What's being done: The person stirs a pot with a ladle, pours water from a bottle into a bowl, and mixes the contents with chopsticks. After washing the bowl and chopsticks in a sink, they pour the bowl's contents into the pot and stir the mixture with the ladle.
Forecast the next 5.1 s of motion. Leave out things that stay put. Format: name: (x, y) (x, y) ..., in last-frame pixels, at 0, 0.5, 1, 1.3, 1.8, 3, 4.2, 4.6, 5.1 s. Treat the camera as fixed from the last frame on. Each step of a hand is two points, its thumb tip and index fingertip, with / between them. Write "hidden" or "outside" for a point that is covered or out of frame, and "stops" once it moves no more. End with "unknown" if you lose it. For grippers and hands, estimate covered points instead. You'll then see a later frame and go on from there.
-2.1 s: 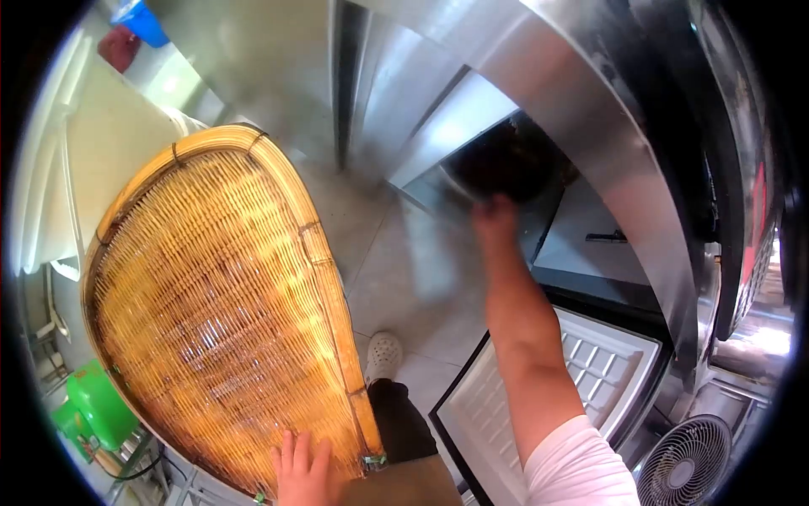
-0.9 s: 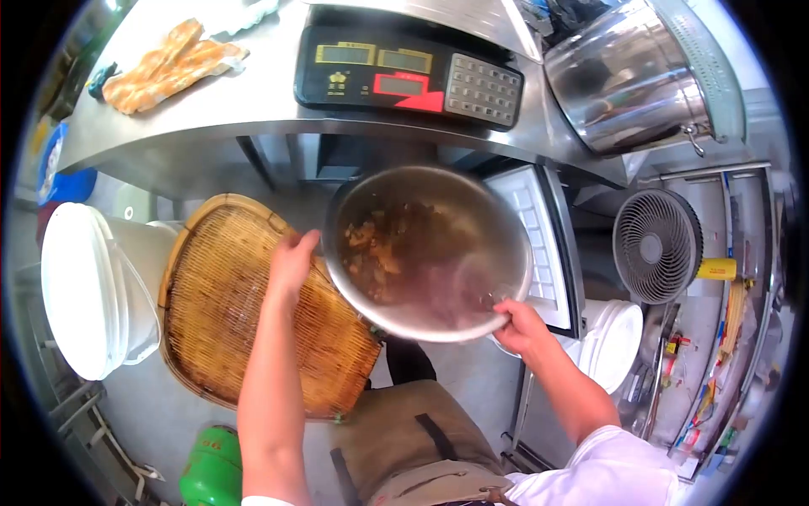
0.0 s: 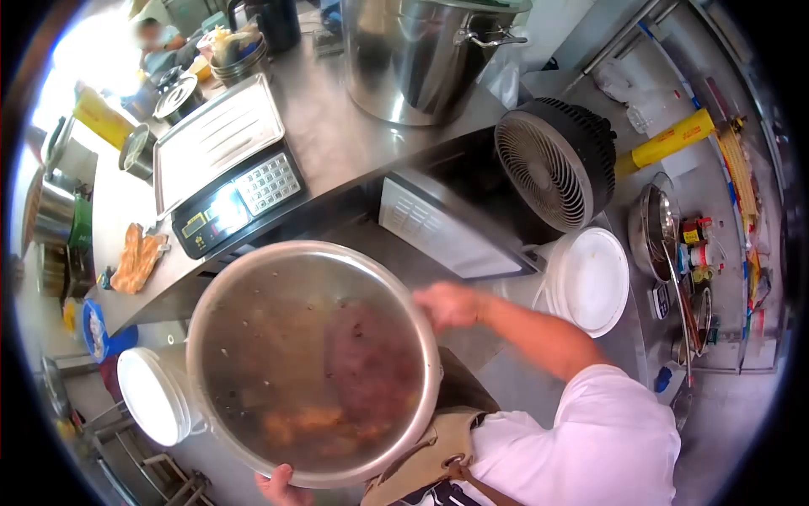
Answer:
large steel basin of spices: (313, 363) (272, 449) (292, 500) (297, 501) outside outside outside outside (658, 446)
woven bamboo tray: (259, 340) (259, 340) (259, 340) (259, 340) (262, 360) (269, 369) (262, 391) stops
steel fridge door with white lining: (453, 228) (409, 256) (360, 262) (361, 262) (361, 262) (361, 262) hidden hidden hidden
clear plastic wrap: (313, 363) (272, 449) (292, 500) (297, 501) outside outside outside outside (658, 446)
left hand: (288, 467)/(266, 444) outside outside outside outside outside outside (602, 479)/(601, 480) (669, 415)/(668, 414)
right hand: (420, 302)/(419, 304) (432, 300)/(440, 276) (350, 302)/(362, 296) (342, 342)/(350, 350) (299, 355)/(312, 335) (325, 377)/(326, 365) outside outside (639, 480)/(635, 476)

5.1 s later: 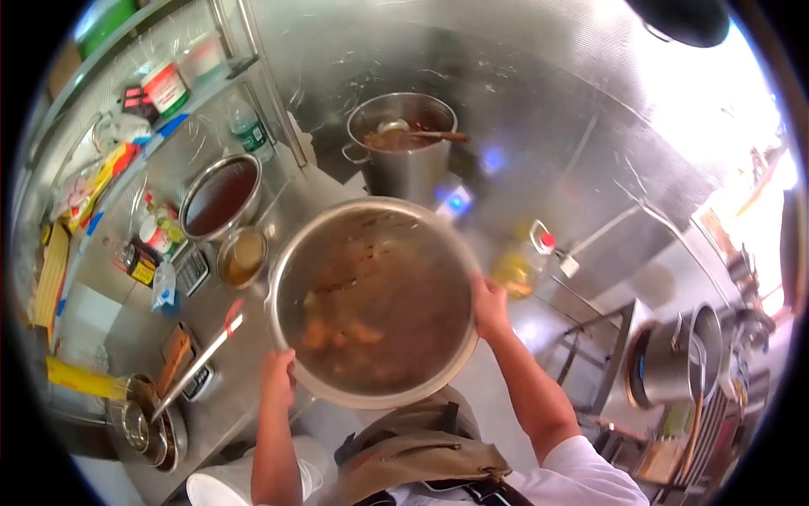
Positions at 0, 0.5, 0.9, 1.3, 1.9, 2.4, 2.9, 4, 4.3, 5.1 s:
large steel basin of spices: (375, 302) (352, 242) (351, 240) (350, 239) (348, 244) (349, 230) (346, 241) stops
clear plastic wrap: (375, 302) (342, 229) (343, 228) (351, 226) (363, 179) (370, 166) (376, 171) (324, 193) (303, 211) (216, 206)
left hand: (290, 350)/(287, 358) (295, 302)/(306, 295) (340, 313)/(337, 304) (359, 331)/(352, 322) (369, 312)/(362, 308) (378, 304)/(378, 294) (394, 309)/(394, 305) (365, 330)/(362, 327) (310, 309)/(305, 308) (153, 194)/(156, 191)
right hand: (479, 272)/(469, 288) (423, 175)/(412, 183) (428, 188)/(413, 194) (430, 185)/(431, 192) (421, 171)/(423, 172) (412, 167)/(414, 168) (415, 155)/(409, 161) (315, 205)/(320, 206) (320, 251)/(315, 252) (377, 179)/(371, 178)

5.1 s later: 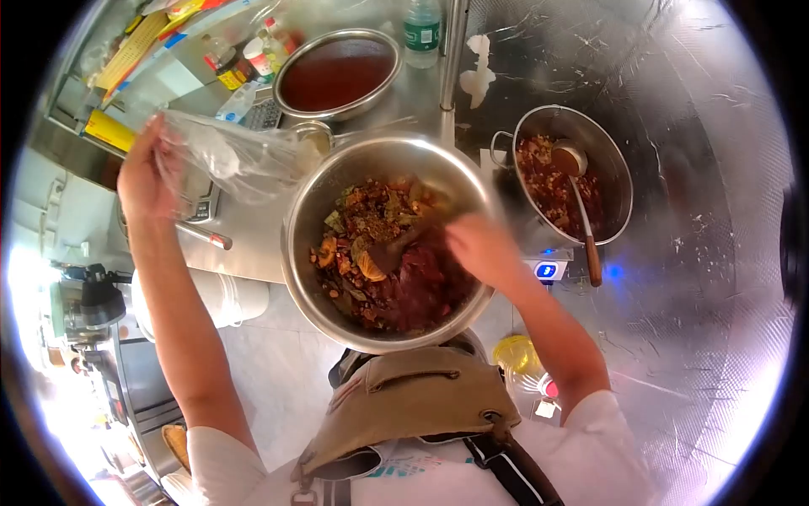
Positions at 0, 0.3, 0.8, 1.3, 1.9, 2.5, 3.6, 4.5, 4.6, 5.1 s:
large steel basin of spices: (393, 242) (393, 242) (393, 242) (393, 242) (393, 242) (393, 242) (393, 242) (394, 239) (396, 239) (408, 234)
clear plastic wrap: (230, 157) (170, 150) (118, 235) (160, 220) (182, 254) (185, 266) (282, 264) (278, 266) (277, 266) hidden
wooden spatula: (398, 244) (392, 246) (400, 239) (432, 268) (416, 45) outside hidden hidden hidden hidden
left hand: (153, 127)/(163, 117) (90, 148)/(102, 126) (43, 255)/(44, 208) (67, 260)/(70, 215) (149, 257)/(144, 253) (155, 265)/(150, 250) (258, 294)/(245, 281) (293, 270)/(296, 261) stops
right hand: (457, 243)/(454, 232) (434, 230)/(431, 229) (437, 231)/(440, 230) (456, 282)/(473, 273) (468, 81)/(480, 102) outside (300, 266)/(291, 257) (495, 271)/(498, 273) (494, 260)/(491, 271) (508, 208)/(499, 221)

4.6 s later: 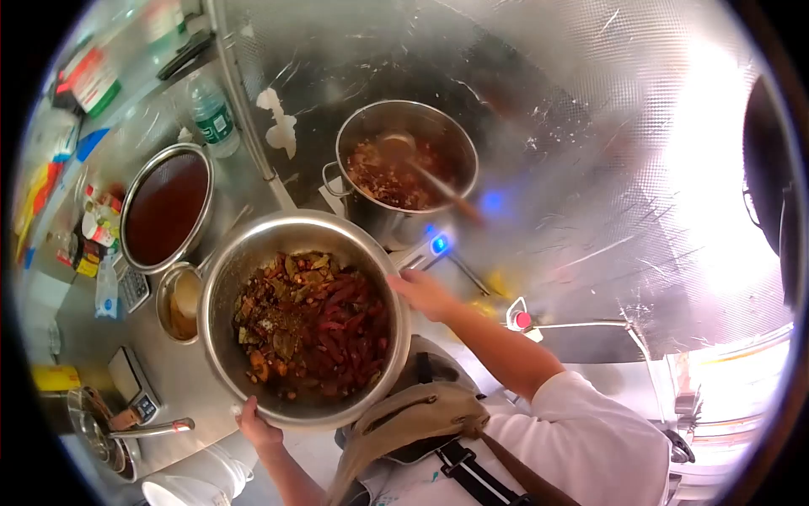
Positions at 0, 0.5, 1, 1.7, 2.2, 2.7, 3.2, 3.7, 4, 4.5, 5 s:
large steel basin of spices: (305, 319) (311, 308) (312, 306) (312, 306) (314, 294) (358, 161) (395, 101) (401, 103) (405, 102) (413, 100) (414, 94)
steel ladle with wooden handle: (436, 182) (436, 182) (436, 182) (436, 182) (436, 182) (436, 182) (465, 180) (471, 168) (447, 144) (437, 130) (416, 134)
left hand: (252, 403)/(248, 395) (251, 402)/(250, 398) (230, 447)/(243, 435) (261, 408)/(256, 403) (270, 412)/(253, 403) (299, 141)/(278, 133) (377, 57)/(366, 54) (387, 60)/(382, 59) (393, 59)/(388, 59) (407, 55)/(397, 55) (410, 53)/(402, 54)
right hand: (390, 278)/(395, 286) (371, 229)/(372, 244) (375, 226)/(373, 228) (364, 253)/(359, 230) (383, 221)/(392, 242) (478, 176)/(475, 185) (504, 199)/(504, 202) (528, 201)/(528, 195) (515, 182)/(514, 179) (500, 169)/(502, 166) (476, 178)/(480, 177)

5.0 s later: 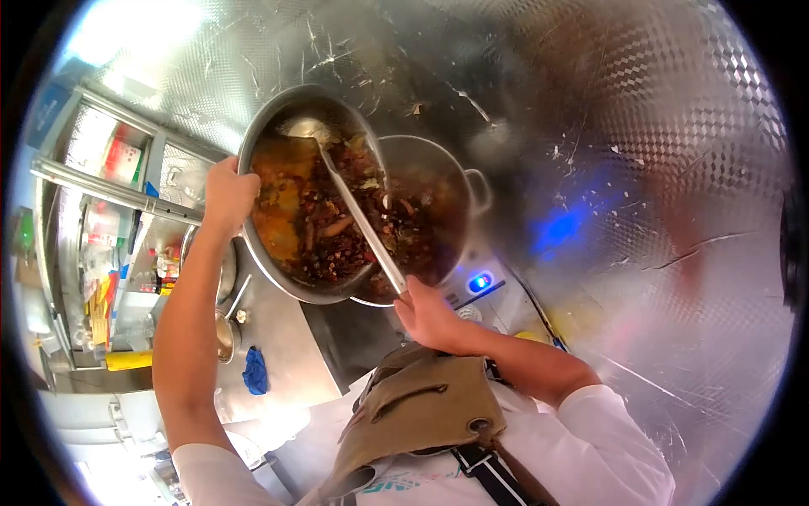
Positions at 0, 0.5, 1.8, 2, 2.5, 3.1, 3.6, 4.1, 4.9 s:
large steel basin of spices: (312, 194) (314, 187) (346, 185) (341, 180) (334, 170) (327, 158) (337, 168) (323, 157) (322, 155)
steel ladle with wooden handle: (359, 218) (390, 261) (449, 216) (431, 208) (451, 253) (409, 263) (389, 232) (393, 226) (396, 176)
left hand: (252, 177)/(255, 174) (251, 165)/(252, 162) (284, 179)/(278, 178) (272, 179)/(269, 173) (260, 174)/(254, 171) (246, 162)/(247, 157) (243, 130)/(242, 170) (229, 130)/(235, 168) (230, 119)/(229, 162)
right hand: (397, 304)/(410, 297) (471, 329)/(475, 313) (509, 312)/(514, 297) (487, 287)/(488, 270) (508, 336)/(513, 321) (477, 332)/(477, 312) (442, 317)/(447, 326) (453, 315)/(455, 316) (464, 281)/(465, 241)

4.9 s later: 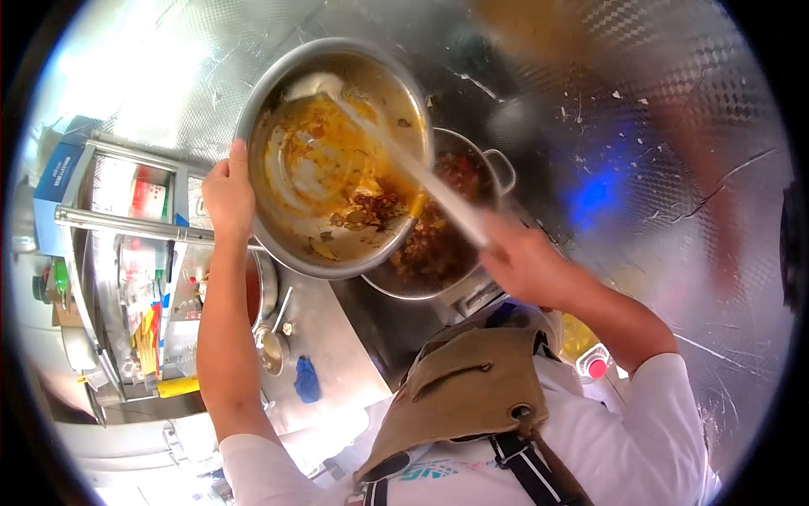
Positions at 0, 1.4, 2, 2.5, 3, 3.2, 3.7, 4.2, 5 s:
large steel basin of spices: (334, 158) (339, 160) (337, 179) (321, 179) (327, 184) (336, 186) (330, 180) (331, 162) (336, 172)
steel ladle with wooden handle: (411, 167) (422, 235) (450, 226) (472, 237) (469, 235) (450, 230) (458, 247) (479, 244) (482, 242)
left hand: (237, 140)/(244, 180) (253, 142)/(246, 186) (265, 163)/(253, 200) (252, 169)/(246, 206) (256, 169)/(246, 203) (268, 171)/(255, 206) (251, 174)/(240, 209) (242, 156)/(231, 198) (260, 161)/(244, 201)
right hand: (490, 258)/(485, 218) (520, 290)/(503, 257) (542, 277)/(523, 244) (570, 303)/(556, 267) (572, 282)/(548, 247) (547, 284)/(524, 245) (557, 315)/(538, 276) (589, 298)/(569, 267) (576, 297)/(555, 263)

